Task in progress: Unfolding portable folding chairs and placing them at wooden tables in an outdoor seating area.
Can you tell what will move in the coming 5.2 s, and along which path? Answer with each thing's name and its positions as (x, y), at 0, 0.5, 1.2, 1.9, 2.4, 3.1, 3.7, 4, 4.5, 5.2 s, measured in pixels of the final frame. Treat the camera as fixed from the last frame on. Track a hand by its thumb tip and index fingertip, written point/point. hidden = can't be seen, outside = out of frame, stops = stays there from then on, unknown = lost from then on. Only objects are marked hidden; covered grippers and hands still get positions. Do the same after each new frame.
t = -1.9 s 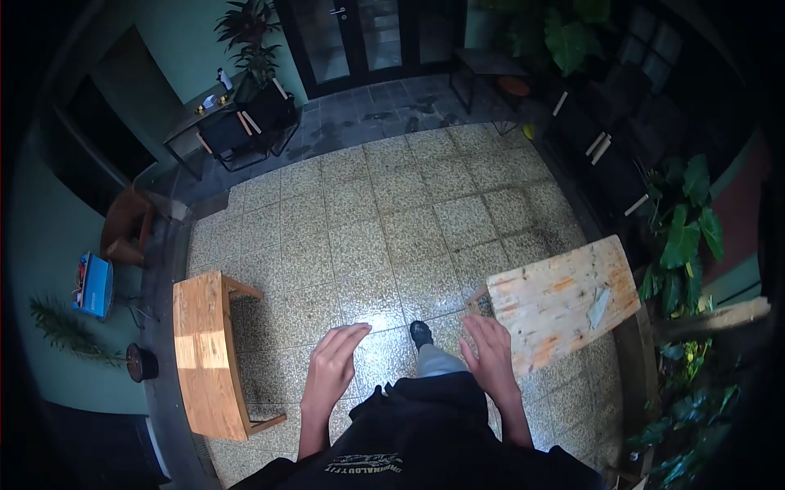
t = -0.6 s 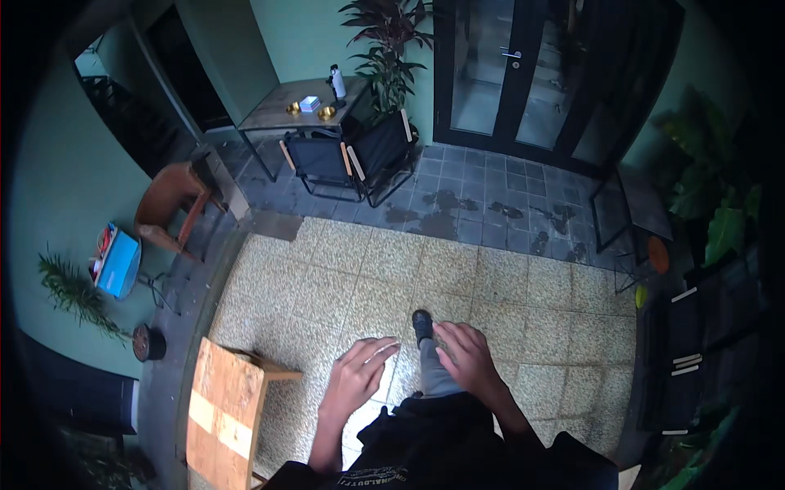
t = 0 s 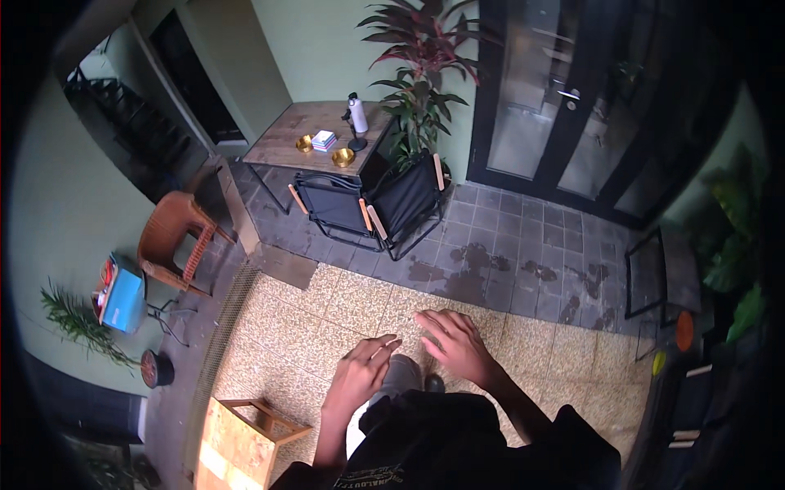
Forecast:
black folding chair with wooden armrests: (407, 205) (407, 205) (405, 207) (417, 226) (415, 268) (469, 377) (463, 455) outside outside outside
left hand: (387, 360)/(399, 343) (365, 229)/(373, 218) (373, 181)/(371, 176) (399, 203)/(391, 201) (466, 279)/(451, 282) (514, 365)/(508, 383) (496, 461)/(495, 471) outside outside unknown
right hand: (424, 344)/(420, 317) (386, 229)/(378, 207) (395, 189)/(386, 180) (419, 215)/(419, 213) (419, 247)/(417, 244) (494, 374)/(483, 365) (486, 458)/(477, 462) outside outside unknown

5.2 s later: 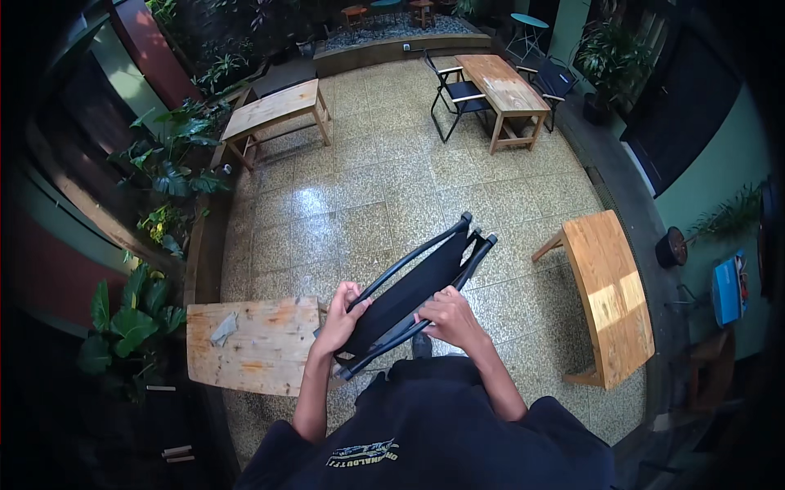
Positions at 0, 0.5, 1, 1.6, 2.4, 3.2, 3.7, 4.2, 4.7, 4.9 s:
black folding chair with wooden armrests: (408, 295) (388, 212) (370, 153) (356, 77) (358, 47) (348, 29) (322, 30) (300, 61) (282, 92) (281, 93)
left hand: (372, 297)/(360, 294) (356, 202)/(347, 201) (344, 135)/(337, 137) (341, 61)/(341, 54) (307, 61)/(309, 58) (314, 57)/(314, 54) (334, 39)/(334, 38) (316, 70)/(316, 71) (306, 91)/(306, 92) (304, 92)/(303, 94)
right hand: (421, 323)/(422, 318) (402, 209)/(398, 203) (367, 134)/(368, 128) (355, 60)/(359, 53) (396, 13)/(393, 12) outside (309, 8)/(307, 7) (292, 35)/(291, 34) (279, 61)/(273, 63) (276, 64)/(269, 66)

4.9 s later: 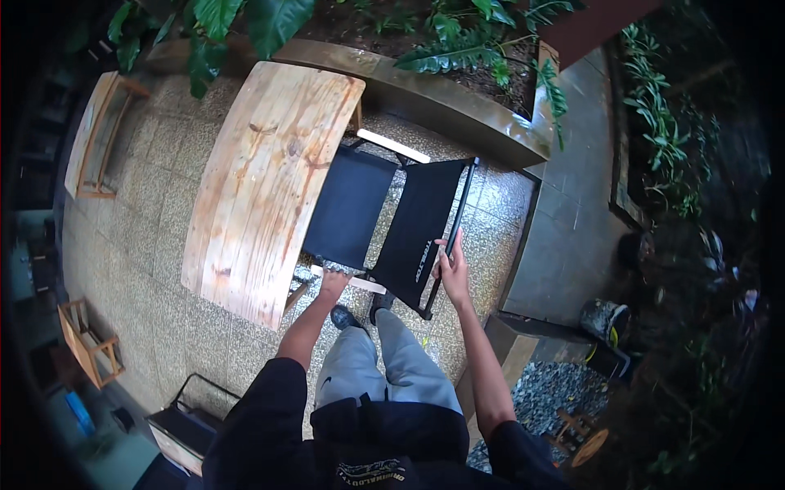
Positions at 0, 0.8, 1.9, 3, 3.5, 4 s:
black folding chair with wooden armrests: (384, 224) (380, 228) (388, 183) (388, 183) hidden hidden
left hand: (341, 279)/(348, 273) (333, 280)/(340, 277) (226, 450)/(210, 441) (101, 397)/(92, 387) (85, 365)/(80, 357) (35, 296)/(32, 287)
right hand: (441, 253)/(463, 228) (403, 307)/(416, 278) (236, 423)/(210, 407) (97, 332)/(93, 326) (72, 321)/(70, 323) (47, 280)/(45, 277)

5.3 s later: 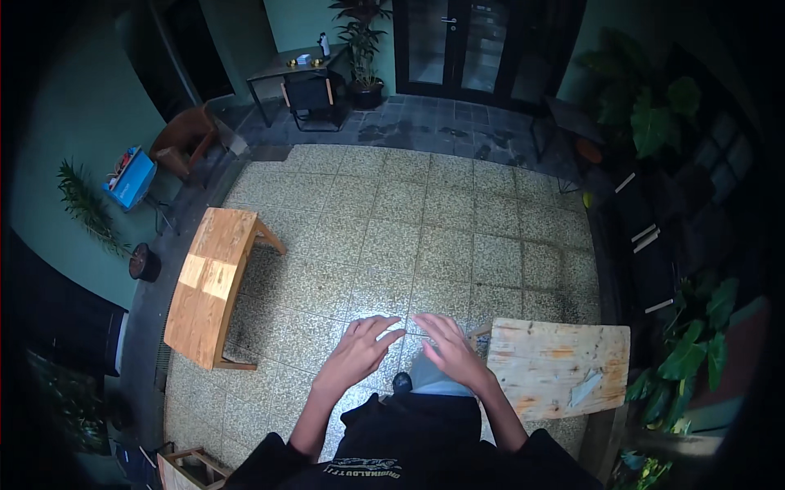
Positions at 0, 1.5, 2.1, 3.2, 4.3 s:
black folding chair with wooden armrests: (310, 99) (310, 99) (310, 99) (312, 98) (294, 122)
left hand: (387, 347)/(406, 331) (317, 84)/(321, 78) (301, 71)/(304, 66) (291, 79)/(289, 74) (276, 90)/(271, 93)
right hand: (426, 342)/(420, 316) (341, 98)/(335, 89) (319, 68)/(317, 59) (303, 81)/(298, 77) (282, 112)/(278, 113)

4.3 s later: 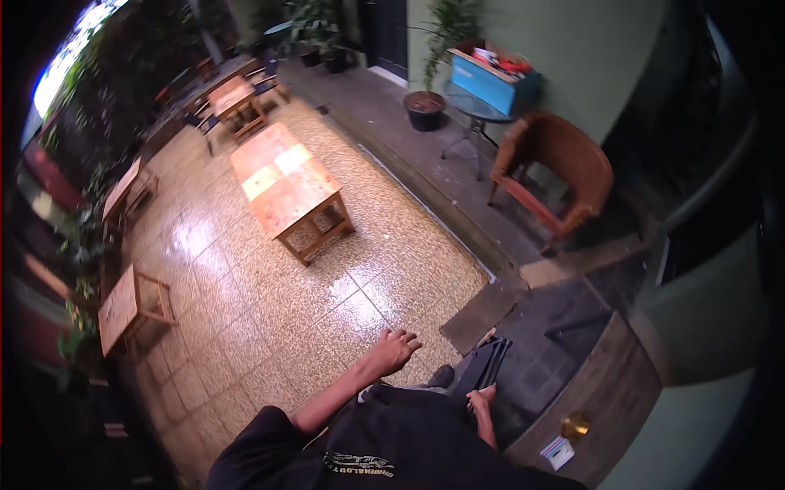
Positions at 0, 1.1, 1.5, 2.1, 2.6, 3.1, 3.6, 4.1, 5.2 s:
black folding chair with wooden armrests: (481, 374) (256, 323) (198, 323) (179, 277) (165, 250) (149, 227) (140, 214) (126, 198) (120, 214)
left hand: (409, 354)/(420, 343) (204, 323)/(207, 329) (150, 312)/(149, 320) (140, 277)/(137, 276) (132, 248)/(130, 243) (122, 224)/(120, 222) (115, 202)/(114, 206) (106, 186)/(107, 191) (108, 213)/(108, 214)
right hand: (462, 357)/(477, 351) (213, 320)/(200, 313) (169, 292)/(172, 288) (146, 252)/(148, 248) (139, 223)/(141, 222) (127, 203)/(128, 201) (124, 196)/(122, 193) (113, 178)/(109, 177) (93, 190)/(91, 191)

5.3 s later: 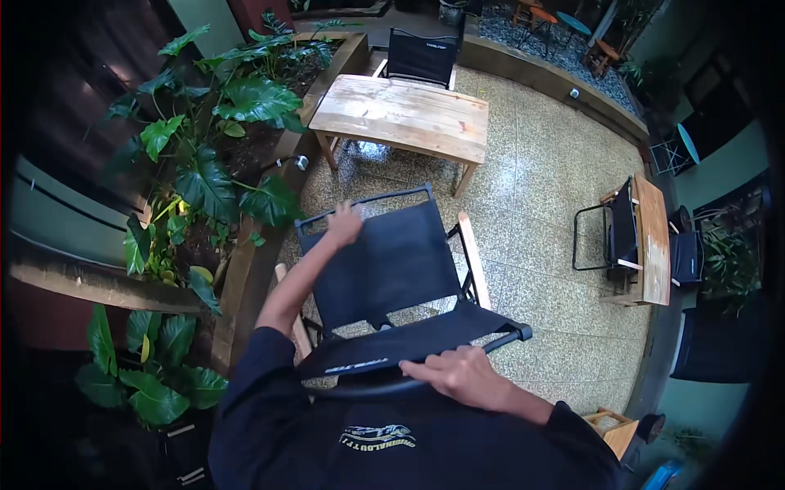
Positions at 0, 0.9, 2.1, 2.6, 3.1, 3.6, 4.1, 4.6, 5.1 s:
black folding chair with wooden armrests: (395, 292) (408, 192) (360, 170) (362, 176) (372, 171) (370, 184) (370, 188) (376, 165) (379, 164)
left hand: (358, 224)/(356, 210) (339, 206)/(339, 173) (307, 174)/(316, 181) (313, 207)/(318, 203) (330, 186)/(334, 183) (323, 215)/(326, 213) (320, 226)/(326, 224) (330, 189)/(339, 182) (323, 196)/(338, 181)
right hand: (429, 367)/(408, 361) (424, 237)/(413, 229) (327, 232)/(356, 241) (353, 217)/(371, 222) (364, 196)/(378, 199) (356, 222)/(366, 224) (360, 237)/(367, 236) (378, 200)/(376, 195) (381, 205)/(381, 202)

